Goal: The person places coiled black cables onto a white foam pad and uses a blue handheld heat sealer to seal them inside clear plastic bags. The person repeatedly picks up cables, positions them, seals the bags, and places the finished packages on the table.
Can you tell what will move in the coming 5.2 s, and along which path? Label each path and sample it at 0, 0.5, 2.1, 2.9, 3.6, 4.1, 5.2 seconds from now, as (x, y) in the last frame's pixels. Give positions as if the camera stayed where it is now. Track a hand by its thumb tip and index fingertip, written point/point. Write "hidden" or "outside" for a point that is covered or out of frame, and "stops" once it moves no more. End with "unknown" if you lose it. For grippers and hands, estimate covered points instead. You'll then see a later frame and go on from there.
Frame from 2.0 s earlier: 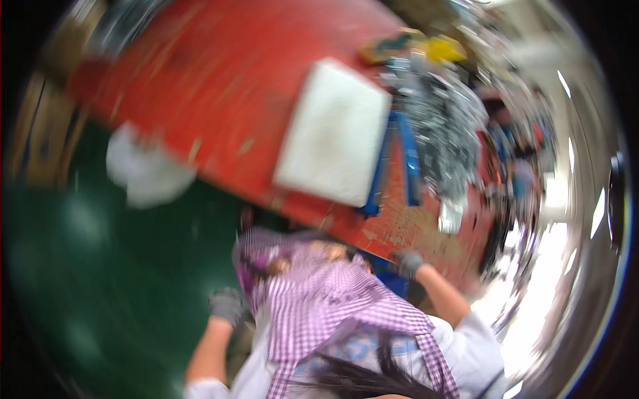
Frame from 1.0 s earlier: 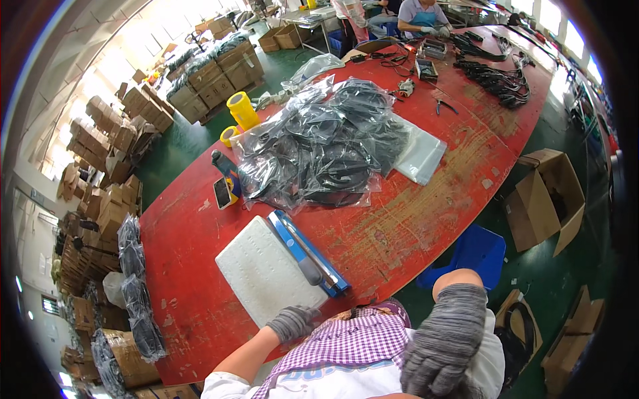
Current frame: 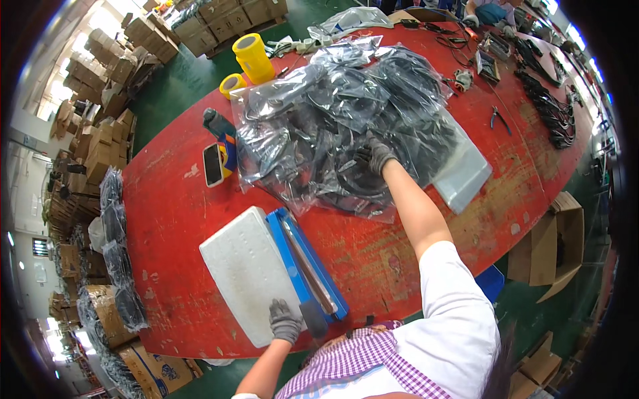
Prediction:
blue heat sealer: (307, 267) (307, 267) (307, 267) (307, 267) (287, 273) (297, 266) (307, 277)
bagged coiled black cable: hidden (303, 89) (285, 290) (273, 269) (271, 272) (272, 269) (272, 274)
left hand: (300, 317)/(280, 300) (299, 319)/(282, 300) (252, 280)/(252, 279) (247, 285)/(248, 285) (246, 292)/(248, 293) (250, 299)/(250, 298) (255, 290)/(254, 290)
right hand: (368, 133)/(361, 143) (326, 82)/(329, 80) (338, 297)/(350, 295) (308, 248)/(320, 249) (293, 282)/(303, 262) (319, 302)/(319, 285) (318, 302)/(316, 286)

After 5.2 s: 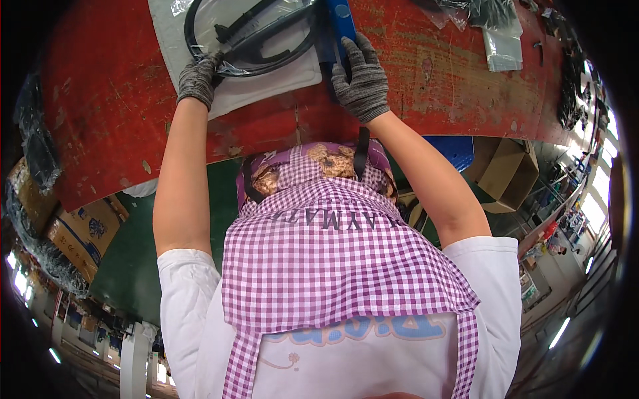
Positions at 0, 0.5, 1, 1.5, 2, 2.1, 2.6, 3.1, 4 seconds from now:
bagged coiled black cable: (254, 30) (251, 35) (291, 27) (196, 97) (153, 137) (154, 135) (150, 135) (148, 132) (128, 134)
left hand: (219, 52)/(215, 54) (221, 49)/(218, 51) (245, 54)/(246, 63) (164, 136)/(170, 127) (158, 153)/(156, 149) (160, 150)/(158, 148) (157, 148)/(155, 146) (156, 148)/(157, 147) (212, 96)/(206, 87)
right hand: (339, 68)/(348, 42) (340, 67)/(347, 41) (380, 73)/(392, 41) (288, 267)/(271, 256) (291, 269)/(274, 264) (290, 269)/(274, 264) (291, 268)/(274, 267) (298, 268)/(280, 270) (325, 256)/(297, 231)

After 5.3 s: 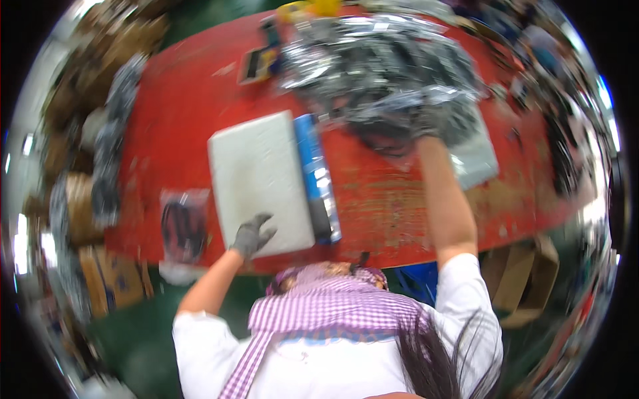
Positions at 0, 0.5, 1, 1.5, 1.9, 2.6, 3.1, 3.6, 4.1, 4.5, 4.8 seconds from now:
blue heat sealer: (316, 178) (316, 178) (316, 178) (316, 178) (316, 178) (315, 172) (314, 178) (312, 176) (302, 184) (307, 181) (303, 179)
bagged coiled black cable: (404, 108) (271, 253) (292, 227) (288, 197) (282, 194) (272, 191) (273, 191) (278, 188) (250, 195) (186, 224) (198, 228)
left hand: (276, 232)/(270, 218) (241, 241)/(263, 239) (265, 204)/(268, 201) (262, 182)/(265, 179) (253, 186)/(255, 183) (235, 218)/(230, 216) (280, 216)/(283, 216) (287, 208)/(288, 210) (244, 210)/(244, 209) (168, 229)/(170, 227) (175, 228)/(171, 223)
right hand: (418, 103)/(426, 102) (332, 241)/(313, 223) (342, 249)/(347, 252) (339, 163)/(347, 168) (334, 160)/(348, 153) (322, 224)/(325, 206) (325, 221)/(325, 203) (323, 221)/(325, 203) (328, 216)/(331, 196) (338, 219)/(339, 201) (334, 222)/(335, 204)

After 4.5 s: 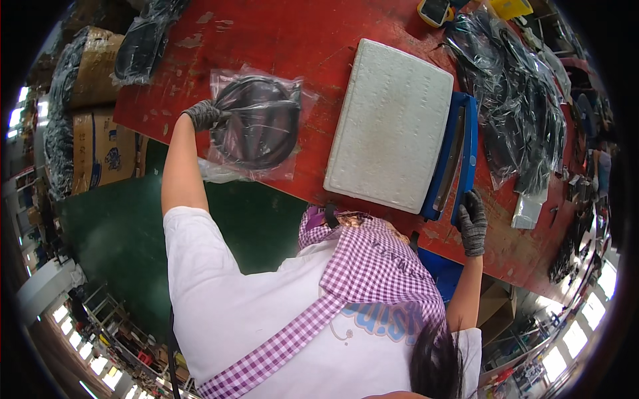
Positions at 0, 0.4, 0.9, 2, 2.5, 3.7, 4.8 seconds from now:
blue heat sealer: (454, 158) (455, 155) (462, 161) (474, 166) (474, 166) (460, 149) (453, 150)
bagged coiled black cable: (257, 122) (254, 128) (285, 129) (280, 129) stops
bagged coiled black cable: hidden hidden hidden (579, 186) (493, 248) (441, 146) (449, 158)
left hand: (229, 119)/(230, 118) (226, 119)/(221, 111) (334, 140)/(331, 118) (412, 155)/(411, 153) (348, 174)/(352, 154) (373, 117)/(375, 117) (376, 142)/(379, 138)
right hand: (463, 208)/(470, 193) (462, 210)/(469, 195) (468, 201)/(470, 190) (569, 135)/(559, 130) (478, 243)/(486, 222) (435, 200)/(454, 185) (438, 197)/(451, 185)

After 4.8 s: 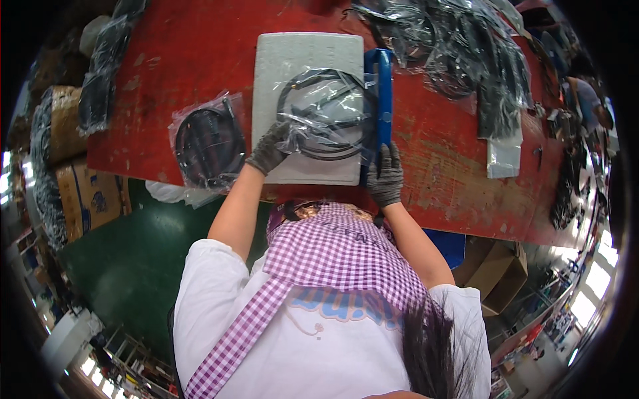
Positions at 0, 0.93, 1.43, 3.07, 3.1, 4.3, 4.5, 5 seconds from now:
blue heat sealer: (379, 110) (384, 122) (384, 122) (384, 122) (384, 122) (384, 122) (384, 122) (375, 109)
bagged coiled black cable: (326, 113) (209, 140) (206, 148) (204, 142) stops
bagged coiled black cable: hidden hidden hidden (410, 40) (412, 58) (329, 120) (331, 118) (322, 116)
left hand: (288, 126)/(293, 121) (199, 181)/(206, 165) (226, 171)/(226, 164) (333, 109)/(370, 128) (323, 101)/(372, 121) (280, 132)/(285, 117) (286, 129)/(291, 119) (280, 131)/(285, 124)
right hand: (376, 164)/(386, 146) (427, 164)/(422, 158) (425, 161)/(419, 157) (455, 49)/(474, 24) (456, 66)/(479, 40) (380, 164)/(375, 166) (403, 149)/(401, 146) (366, 167)/(379, 148)

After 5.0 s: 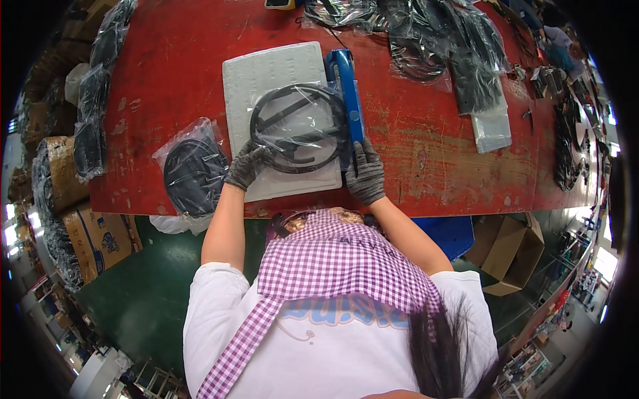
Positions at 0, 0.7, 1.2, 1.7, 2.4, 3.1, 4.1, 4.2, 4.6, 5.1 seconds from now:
blue heat sealer: (347, 108) (347, 112) (347, 113) (354, 119) stops
bagged coiled black cable: (298, 128) (299, 131) (294, 133) (280, 129) (198, 175) stops
bagged coiled black cable: hidden hidden hidden hidden hidden (421, 58) (463, 57) (411, 80) (293, 168) (311, 131)
left hand: (262, 150)/(265, 142) (272, 150)/(269, 146) (297, 167)/(304, 165) (286, 146)/(285, 147) (172, 181)/(166, 179) (249, 204)/(233, 187) (284, 145)/(298, 144) (298, 147)/(331, 154) (235, 173)/(242, 169) (274, 119)/(274, 115)
right hand: (351, 167)/(359, 144) (356, 166)/(359, 145) (354, 167)/(359, 145) (414, 146)/(415, 135) (406, 172)/(408, 164) (404, 106)/(395, 109) outside outside/(473, 12) (367, 213)/(367, 221) (377, 177)/(378, 184)

